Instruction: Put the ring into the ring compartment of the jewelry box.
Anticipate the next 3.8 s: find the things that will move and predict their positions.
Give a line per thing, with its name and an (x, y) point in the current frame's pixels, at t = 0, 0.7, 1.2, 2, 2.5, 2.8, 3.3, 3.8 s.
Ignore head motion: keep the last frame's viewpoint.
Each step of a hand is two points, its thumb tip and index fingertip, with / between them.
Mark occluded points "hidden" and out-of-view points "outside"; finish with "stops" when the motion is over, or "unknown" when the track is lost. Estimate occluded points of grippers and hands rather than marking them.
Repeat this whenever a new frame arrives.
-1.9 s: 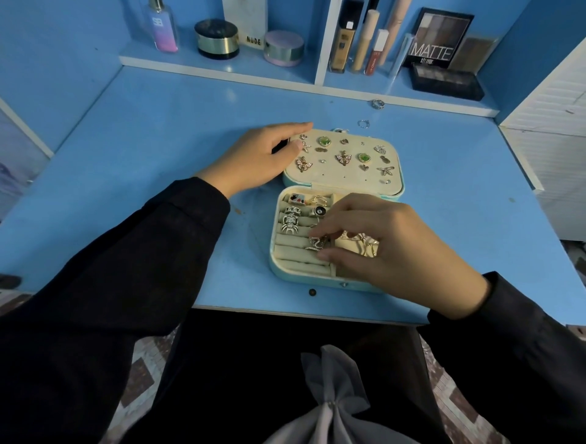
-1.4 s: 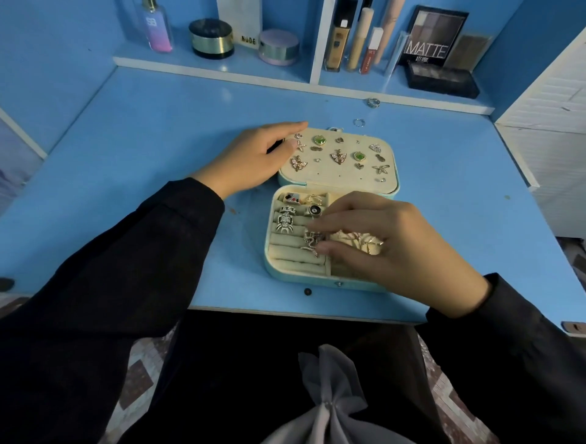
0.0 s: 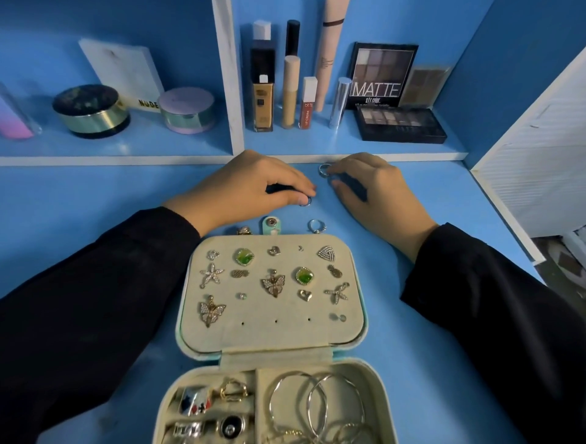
thin silver ring: (307, 200) (293, 195) (231, 207) outside outside outside outside outside
chunky silver ring: (325, 169) (340, 171) (347, 222) (329, 276) (322, 280) (322, 281) (323, 283) (321, 286)
left hand: (305, 196)/(315, 187) (293, 197)/(292, 191) (230, 207)/(229, 201) outside outside outside outside outside
right hand: (337, 181)/(331, 172) (351, 171)/(336, 163) (357, 215)/(346, 206) (341, 266)/(328, 250) (334, 271)/(322, 254) (335, 270)/(322, 254) (335, 272)/(322, 255) (333, 277)/(319, 258)

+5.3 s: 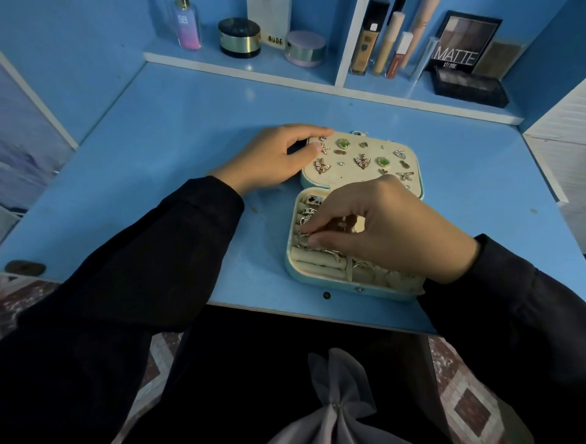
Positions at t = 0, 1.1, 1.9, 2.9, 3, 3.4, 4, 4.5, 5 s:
ring with a pearl: hidden hidden hidden (341, 133) (341, 133) (342, 133) (341, 134) (341, 123) (337, 105)
slim silver ring with small stones: hidden hidden hidden (389, 146) (390, 145) (396, 137) (398, 137) (402, 133) (414, 120)
left hand: (318, 144)/(331, 130) (318, 145)/(330, 130) (320, 145)/(332, 131) (335, 129)/(349, 122) (336, 128)/(350, 122) (339, 132)/(351, 130) (336, 134)/(350, 130) (338, 119)/(346, 114) (336, 95)/(342, 97)
right hand: (310, 238)/(303, 229) (317, 241)/(297, 242) (354, 199)/(348, 189) (400, 145)/(392, 136) (401, 143)/(391, 138) (407, 139)/(398, 135) (408, 137)/(398, 132) (412, 131)/(404, 129) (421, 120)/(416, 113)

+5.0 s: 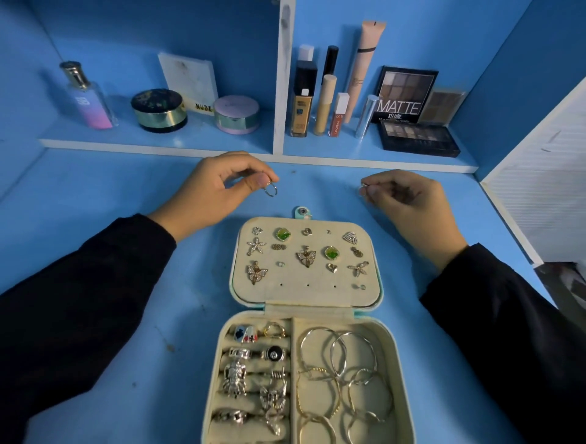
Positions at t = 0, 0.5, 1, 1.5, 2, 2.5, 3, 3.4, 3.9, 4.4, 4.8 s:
ring with a pearl: (270, 188) (241, 210) (247, 304) (259, 423) (276, 424) (276, 427) (271, 423) stops
slim silver ring with small stones: (363, 189) (359, 212) (349, 268) (342, 275) (336, 277) (323, 285) (250, 375) (233, 402) (237, 401) (240, 396) (236, 395)
left hand: (268, 176)/(276, 177) (230, 209)/(242, 206) (232, 333)/(253, 301) outside/(265, 435) outside/(281, 435) outside/(283, 443) (244, 236)/(261, 217) (242, 239)/(262, 217) stops
right hand: (371, 188)/(364, 183) (373, 221)/(366, 211) (364, 282)/(357, 273) (356, 292)/(348, 282) (350, 295)/(341, 284) (335, 314)/(331, 305) (247, 421)/(238, 418) (231, 442)/(222, 443) outside (237, 443)/outside (230, 443)/(222, 440)

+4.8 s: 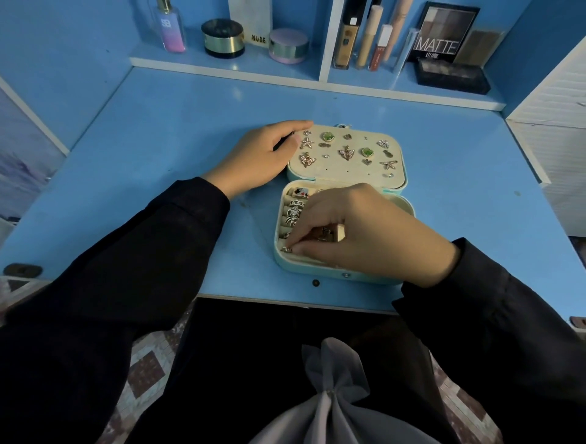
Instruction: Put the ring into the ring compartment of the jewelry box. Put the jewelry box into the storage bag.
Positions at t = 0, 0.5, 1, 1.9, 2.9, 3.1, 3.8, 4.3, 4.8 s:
mint green jewelry box: (345, 200) (345, 204) (345, 198) (351, 146) (359, 169) (352, 174) (355, 123) stops
left hand: (298, 137)/(311, 123) (300, 138)/(312, 122) (297, 132)/(309, 106) (310, 50)/(320, 35) (320, 142)/(329, 115) (316, 154)/(318, 123) (331, 96)/(328, 72) (343, 104)/(325, 85) (335, 116)/(326, 89)
right hand: (295, 243)/(289, 242) (389, 152)/(392, 133) (398, 148)/(392, 125) (409, 69)/(408, 45) (395, 157)/(384, 137) (390, 171)/(398, 138) (383, 110)/(394, 91) (382, 118)/(392, 97) (378, 122)/(392, 98)

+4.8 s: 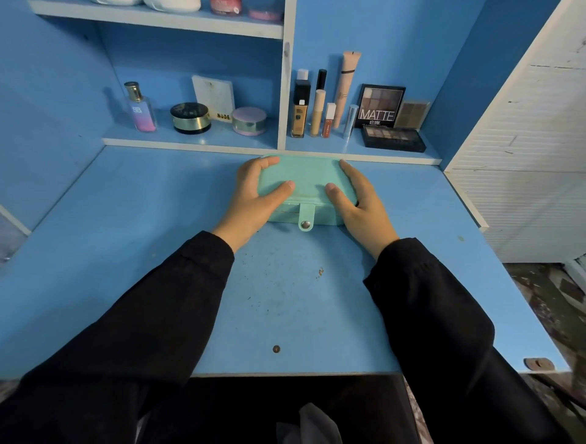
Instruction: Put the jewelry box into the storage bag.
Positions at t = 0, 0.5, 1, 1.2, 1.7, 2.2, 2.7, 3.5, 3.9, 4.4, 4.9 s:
mint green jewelry box: (307, 189) (307, 188) (307, 189) (306, 189) (310, 188) (380, 178) (402, 174) (374, 168) stops
left hand: (289, 183)/(280, 160) (293, 183)/(283, 157) (292, 183)/(283, 157) (291, 179)/(278, 155) (293, 172)/(279, 151) (369, 160)/(352, 143) (393, 157)/(375, 140) outside outside outside unknown
right hand: (327, 186)/(339, 164) (299, 219)/(325, 170) (300, 218)/(326, 170) (308, 202)/(326, 170) (329, 177)/(344, 163) (401, 164)/(410, 156) (426, 162)/(433, 154) outside outside outside unknown

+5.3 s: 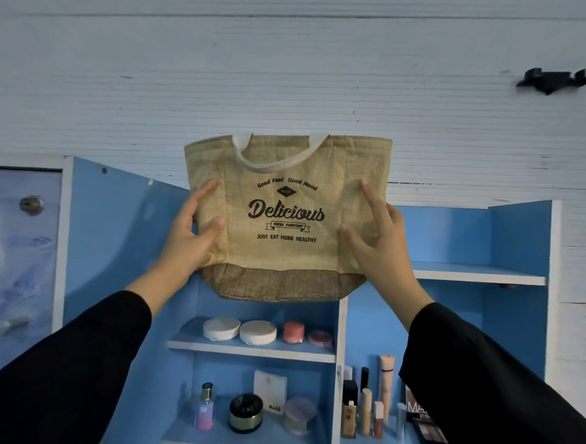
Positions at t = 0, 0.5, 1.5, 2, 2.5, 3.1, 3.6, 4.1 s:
beige tote bag printed "Delicious": (287, 217) (318, 291) outside outside outside outside outside outside
left hand: (224, 218)/(216, 179) (237, 292)/(231, 247) outside (256, 410)/(248, 379) outside/(235, 435) outside outside outside
right hand: (344, 224)/(364, 179) (381, 304)/(409, 251) outside (422, 431)/(421, 393) outside outside outside outside

